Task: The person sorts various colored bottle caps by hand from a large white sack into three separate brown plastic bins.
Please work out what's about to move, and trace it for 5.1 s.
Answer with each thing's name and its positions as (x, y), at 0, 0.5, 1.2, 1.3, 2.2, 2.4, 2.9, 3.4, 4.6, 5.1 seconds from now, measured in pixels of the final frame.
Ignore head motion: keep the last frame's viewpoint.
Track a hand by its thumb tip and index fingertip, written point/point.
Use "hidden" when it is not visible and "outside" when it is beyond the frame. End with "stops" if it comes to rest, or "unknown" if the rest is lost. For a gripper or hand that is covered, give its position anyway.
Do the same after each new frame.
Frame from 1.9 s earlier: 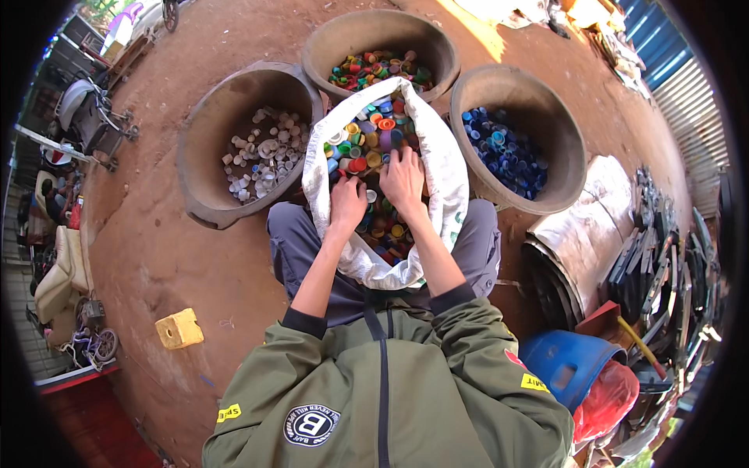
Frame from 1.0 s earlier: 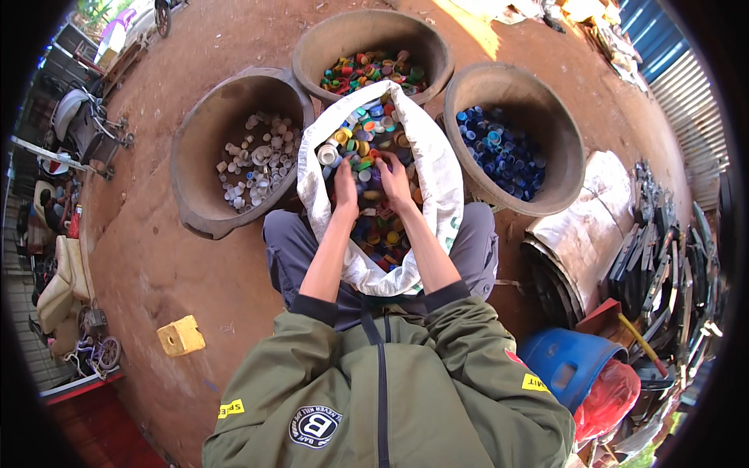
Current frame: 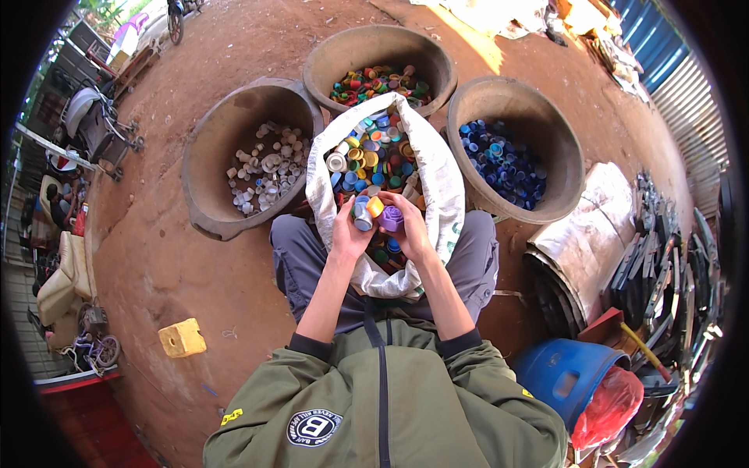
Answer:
large purple cap: (391, 219) (390, 216) (395, 202) (396, 202) (393, 207) (397, 206) (407, 199) (426, 76) hidden hidden
orange bottle cap: (374, 207) (356, 204) (355, 207) (355, 207) (359, 213) (359, 214) (360, 215) (362, 218) (402, 207) (403, 210)
large white cap: hidden (368, 221) (368, 223) (368, 223) (373, 230) (372, 229) (373, 231) (374, 233) (363, 239) (368, 236)
bunch of light blue caps: (362, 215) (354, 217) (356, 219) (356, 219) (362, 224) (362, 225) (363, 227) (366, 228) (358, 233) (365, 231)
left hand: (350, 199)/(365, 192) (349, 200)/(367, 192) (347, 204)/(363, 193) (348, 204)/(364, 194) (351, 211)/(368, 201) (351, 211)/(367, 199) (351, 212)/(368, 201) (356, 213)/(371, 204) (356, 210)/(378, 212) (360, 212)/(376, 210)
right hand: (395, 198)/(381, 194) (401, 196)/(383, 193) (414, 198)/(394, 193) (415, 197)/(394, 192) (420, 195)/(387, 202) (425, 194)/(393, 204) (417, 196)/(400, 203) (433, 75)/(425, 84) (410, 200)/(397, 206) (411, 204)/(401, 213)

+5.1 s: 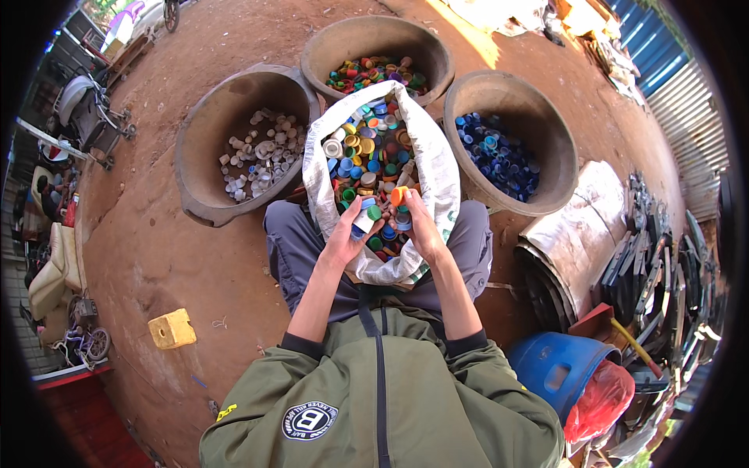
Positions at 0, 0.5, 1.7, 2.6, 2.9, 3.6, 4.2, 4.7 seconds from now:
orange bottle cap: (399, 197) (378, 201) hidden (405, 232) (408, 225) hidden hidden hidden
teal bottle cap: hidden hidden (356, 230) (399, 213) (400, 208) hidden hidden hidden
left hand: (356, 198)/(372, 197) (359, 202)/(374, 198) (353, 200)/(369, 191) (343, 197)/(363, 192) (337, 196)/(362, 184) (341, 197)/(367, 189) (349, 202)/(360, 194) (353, 205)/(367, 199)
right hand: (407, 191)/(397, 200) (385, 198)/(379, 198) (394, 211)/(391, 202) (402, 214)/(392, 201) (423, 200)/(400, 193) (425, 66)/(425, 60) (371, 235)/(356, 217) (374, 229)/(376, 220)

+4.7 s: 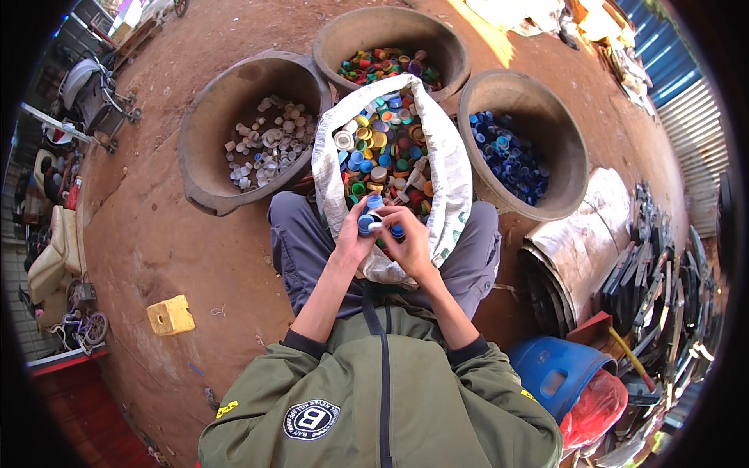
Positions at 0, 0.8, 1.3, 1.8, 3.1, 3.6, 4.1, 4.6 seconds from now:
large white cap: (374, 225) (389, 206) (361, 157) hidden hidden hidden hidden hidden
bunch of light blue caps: (370, 214) (368, 214) (375, 216) (370, 208) (490, 164) hidden hidden hidden
left hand: (361, 200)/(376, 194) (358, 197)/(376, 194) (368, 197)/(378, 199) (356, 191)/(376, 188) (359, 186)/(366, 179) (359, 192)/(360, 180) (371, 155)/(357, 147) (355, 162)/(367, 160)
right hand: (383, 227)/(386, 218) (391, 223)/(399, 198) (370, 155)/(366, 151) (356, 135)/(349, 128) (509, 164)/(498, 152) (440, 171)/(426, 164) (382, 147)/(386, 142) (382, 169)/(384, 163)

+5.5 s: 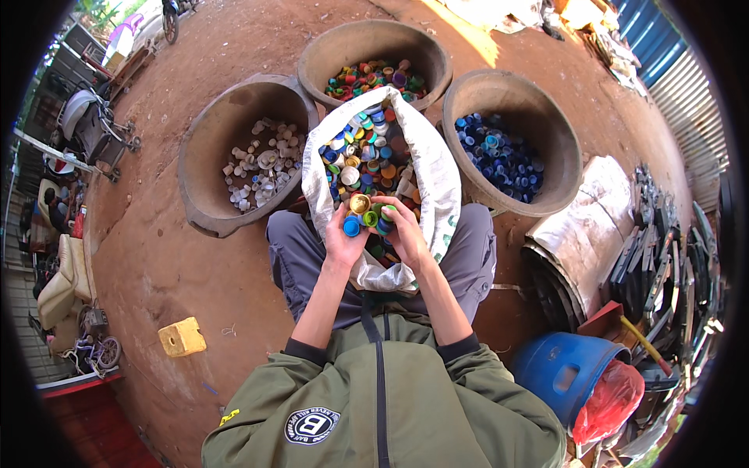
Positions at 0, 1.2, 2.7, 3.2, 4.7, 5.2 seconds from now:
bunch of green caps: (374, 218) (356, 229) (352, 236) (350, 233) stops
bunch of blue caps: (384, 226) (366, 232) (369, 231) (373, 232) (373, 234) (383, 240)
right hand: (386, 209)/(374, 200) (378, 230)/(363, 207) (369, 252)/(368, 229) (395, 230)/(391, 216) (373, 226)/(380, 226) (378, 238)/(385, 241)

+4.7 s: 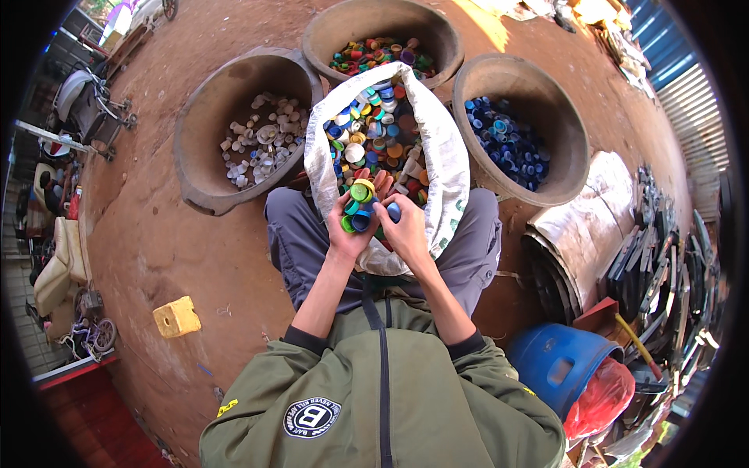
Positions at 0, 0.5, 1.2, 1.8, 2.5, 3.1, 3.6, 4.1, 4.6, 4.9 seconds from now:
gold cap: (363, 190) (361, 190) (368, 190) (371, 196) (377, 185) (376, 189) (380, 195) (373, 200) (386, 201) (394, 201)
bunch of green caps: (350, 215) (347, 215) (353, 213) (353, 211) (359, 214) (367, 210) stops
bunch of blue caps: (377, 215) (387, 222) (386, 219) (524, 148) hidden hidden hidden hidden hidden hidden
bright blue bottle cap: hidden hidden (362, 209) (361, 212) (372, 209) (400, 198) (537, 142) hidden hidden hidden
left hand: (350, 193)/(368, 169) (347, 194)/(356, 172) (344, 189)/(357, 174) (344, 188)/(359, 174) (345, 187)/(370, 174) (347, 187)/(368, 175) (358, 189)/(379, 180) (355, 194)/(374, 184) (362, 191)/(385, 183) (359, 191)/(380, 183)
right hand: (377, 207)/(385, 207) (382, 219)/(389, 223) (375, 218)/(383, 205) (551, 162)/(533, 149) (375, 222)/(376, 201) (403, 196)/(397, 199) (532, 142)/(523, 133) (388, 211)/(376, 185) (381, 211)/(377, 194) (382, 212)/(385, 191)

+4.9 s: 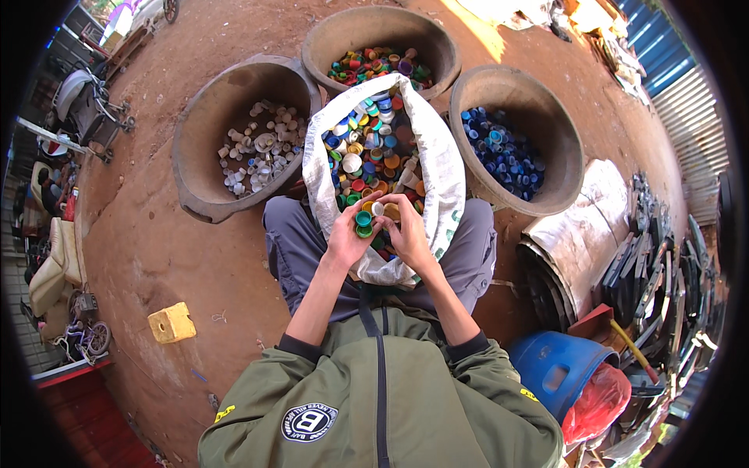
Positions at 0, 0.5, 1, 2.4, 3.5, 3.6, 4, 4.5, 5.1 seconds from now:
gold cap: (391, 212) (369, 215) (349, 218) hidden hidden hidden hidden hidden hidden
small white cap: (378, 208) (359, 220) (299, 140) hidden hidden hidden hidden hidden hidden
handful of yellow, green and white caps: hidden hidden hidden hidden (377, 190) (378, 188) (374, 195) (374, 205) (373, 201)
left hand: (356, 201)/(378, 193) (354, 200)/(382, 194) (342, 204)/(360, 201) (360, 169)/(367, 171) (364, 182)/(370, 189) (355, 180)/(368, 183) (345, 181)/(361, 178) (351, 188)/(355, 181) (340, 186)/(358, 175)
right hand: (379, 222)/(383, 202) (363, 232)/(364, 210) (301, 148)/(303, 129) (398, 209)/(397, 198) (392, 191)/(400, 191) (397, 187)/(398, 188) (410, 181)/(394, 177) (405, 195)/(394, 197) (413, 189)/(396, 187)

